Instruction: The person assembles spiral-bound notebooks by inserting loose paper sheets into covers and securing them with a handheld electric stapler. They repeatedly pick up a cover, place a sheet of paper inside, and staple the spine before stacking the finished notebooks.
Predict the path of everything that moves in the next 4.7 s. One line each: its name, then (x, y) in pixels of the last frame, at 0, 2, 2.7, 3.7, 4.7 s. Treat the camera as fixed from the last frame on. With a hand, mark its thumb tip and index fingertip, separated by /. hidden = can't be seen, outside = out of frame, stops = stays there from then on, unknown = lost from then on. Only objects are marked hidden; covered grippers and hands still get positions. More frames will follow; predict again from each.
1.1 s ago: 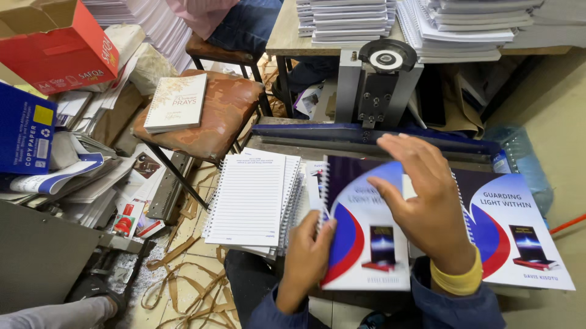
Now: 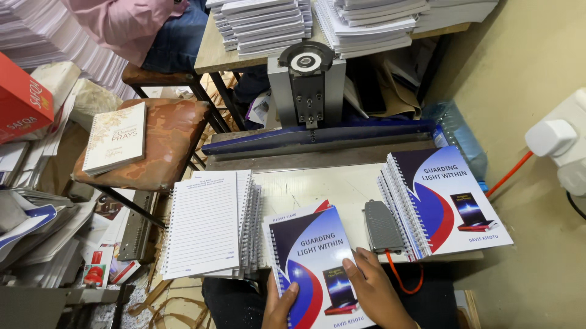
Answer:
Guarding Light Within spiral notebooks: (316, 270) (466, 194) stops
Prayer Summit spiral notebook: (201, 224) (197, 222) (319, 190) (313, 174) (311, 175)
left hand: (295, 288)/(287, 263) (207, 262)/(203, 243) (327, 243)/(321, 230) (323, 199)/(312, 184) (322, 200)/(312, 186)
right hand: (349, 264)/(344, 255) (337, 316)/(323, 320) (317, 172)/(305, 164) (363, 221)/(360, 218) (360, 224)/(357, 224)

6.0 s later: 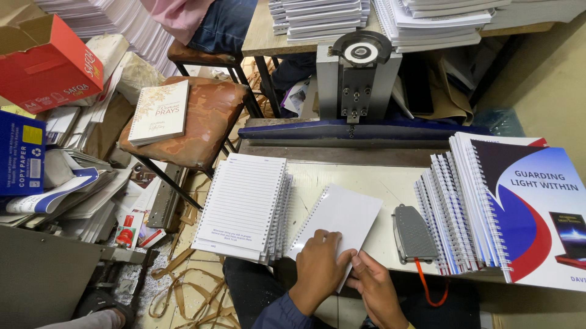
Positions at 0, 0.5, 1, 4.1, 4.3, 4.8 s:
Prayer Summit spiral notebook: (337, 228) (335, 238) (330, 245) hidden (453, 272) (334, 245)
left hand: (352, 256)/(338, 244) (343, 259)/(340, 248) (321, 258)/(336, 256) (504, 264)/(516, 234) (359, 252)/(395, 250) (290, 249)/(272, 222)
right hand: (356, 262)/(344, 259) (348, 270)/(348, 249) (347, 277)/(341, 252) unknown

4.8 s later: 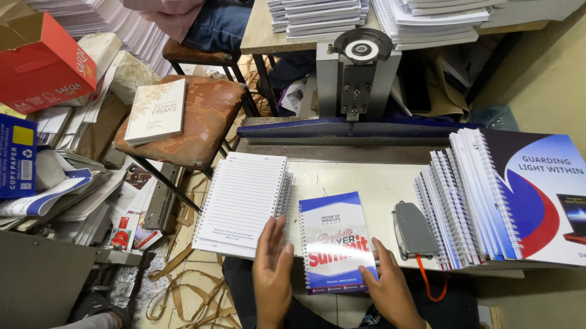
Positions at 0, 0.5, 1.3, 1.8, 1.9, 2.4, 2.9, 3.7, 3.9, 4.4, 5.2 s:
Prayer Summit spiral notebook: (337, 242) (328, 229) stops
Prayer Summit spiral notebook: (242, 201) (242, 201) (295, 261) (341, 190) (347, 182) (349, 167) (349, 166) (348, 168) (348, 165) (348, 166) (354, 166)
left hand: (293, 247)/(274, 220) (276, 248)/(255, 225) (237, 231)/(247, 233) (323, 190)/(324, 165) (347, 203)/(340, 172) (352, 200)/(332, 176) (347, 197)/(337, 177) (346, 194)/(338, 174) (346, 194)/(338, 174) (346, 194)/(338, 174) (324, 162)/(311, 163)
right hand: (363, 270)/(375, 243) (361, 274)/(371, 255) (316, 225)/(309, 197) (350, 165)/(345, 163) (353, 157)/(346, 155) (350, 164)/(352, 153) (348, 161)/(352, 149) (401, 208)/(403, 230) (399, 204)/(398, 225) (397, 206)/(397, 226) (348, 205)/(365, 192)

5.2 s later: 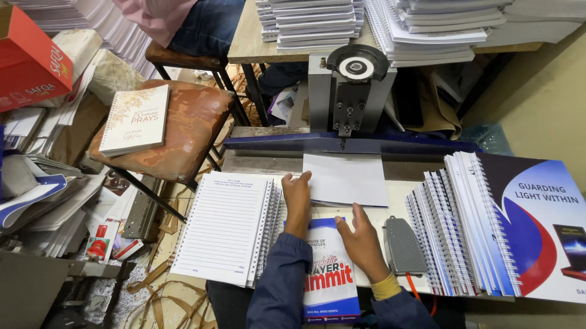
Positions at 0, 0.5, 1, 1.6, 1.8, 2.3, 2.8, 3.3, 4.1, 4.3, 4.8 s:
Prayer Summit spiral notebook: (344, 179) (347, 199) (361, 235) (363, 246) (355, 248) (346, 267) (376, 264) (374, 282) (326, 267) stops
Prayer Summit spiral notebook: (223, 228) (223, 228) (223, 228) (223, 228) (223, 228) (223, 228) (223, 228) (223, 228) (223, 228) (223, 228) (218, 215)
left hand: (313, 176)/(299, 176) (332, 235)/(326, 213) (320, 282)/(324, 261) (318, 277)/(314, 259) (348, 286)/(314, 244) (358, 301)/(349, 259) (264, 278)/(252, 241) (336, 305)/(317, 279) (259, 284)/(242, 247) (256, 285)/(242, 246) (208, 266)/(217, 260)
right hand: (338, 222)/(356, 207) (372, 217)/(362, 201) (375, 249)/(372, 217) (376, 259)/(375, 221) (379, 267)/(370, 240) (357, 284)/(362, 244) (413, 286)/(405, 262) (402, 278)/(414, 245) (344, 274)/(345, 257) (339, 278)/(336, 266) (325, 286)/(317, 278)

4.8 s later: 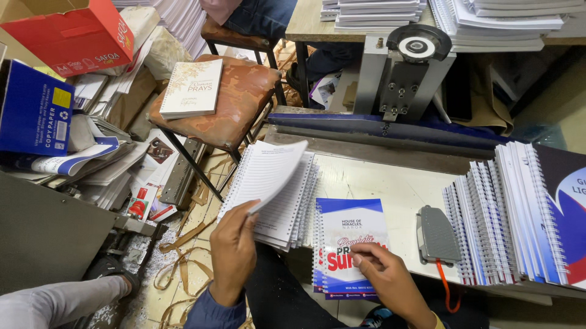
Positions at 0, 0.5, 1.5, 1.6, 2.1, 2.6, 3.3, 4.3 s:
Prayer Summit spiral notebook: (266, 181) (358, 194) (373, 168) (373, 168) (373, 169) (372, 162) (370, 163) (377, 167)
left hand: (253, 224)/(261, 220) (370, 251)/(363, 237) (372, 163)/(362, 149) (372, 162)/(362, 149) (375, 164)/(365, 149) (380, 195)/(370, 168) (377, 195)/(374, 170) (378, 189)/(373, 173)
right hand: (358, 261)/(349, 254) (381, 170)/(371, 161) (375, 166)/(384, 153) (375, 165)/(383, 153) (371, 162)/(385, 149) (412, 197)/(410, 209) (429, 211)/(434, 237) (404, 204)/(395, 201)

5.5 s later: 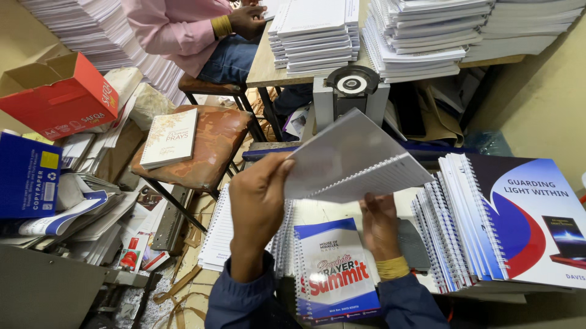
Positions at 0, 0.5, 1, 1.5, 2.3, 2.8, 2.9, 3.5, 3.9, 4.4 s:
Prayer Summit spiral notebook: (353, 163) (364, 262) (364, 263) (362, 271) (335, 263) stops
white spiral notebook with lined pages: (220, 233) (220, 233) (220, 233) (220, 233) (220, 233) (220, 233) (239, 219) (341, 198) (344, 185) (346, 188)
left hand: (289, 162)/(301, 162) (356, 287)/(357, 266) (378, 296)/(369, 266) (354, 284)/(359, 263) (307, 288)/(281, 259) (270, 263)/(263, 245) (256, 252)/(253, 243) (326, 205)/(314, 177) (351, 212)/(349, 193) (365, 216)/(351, 187)
right hand: (367, 198)/(379, 197) (384, 270)/(376, 258) (384, 276)/(374, 260) (387, 277)/(380, 262) (367, 262)/(369, 247) (343, 263)/(345, 246) (323, 257)/(322, 236) (337, 170)/(335, 172) (345, 182)/(347, 174) (392, 223)/(389, 219)

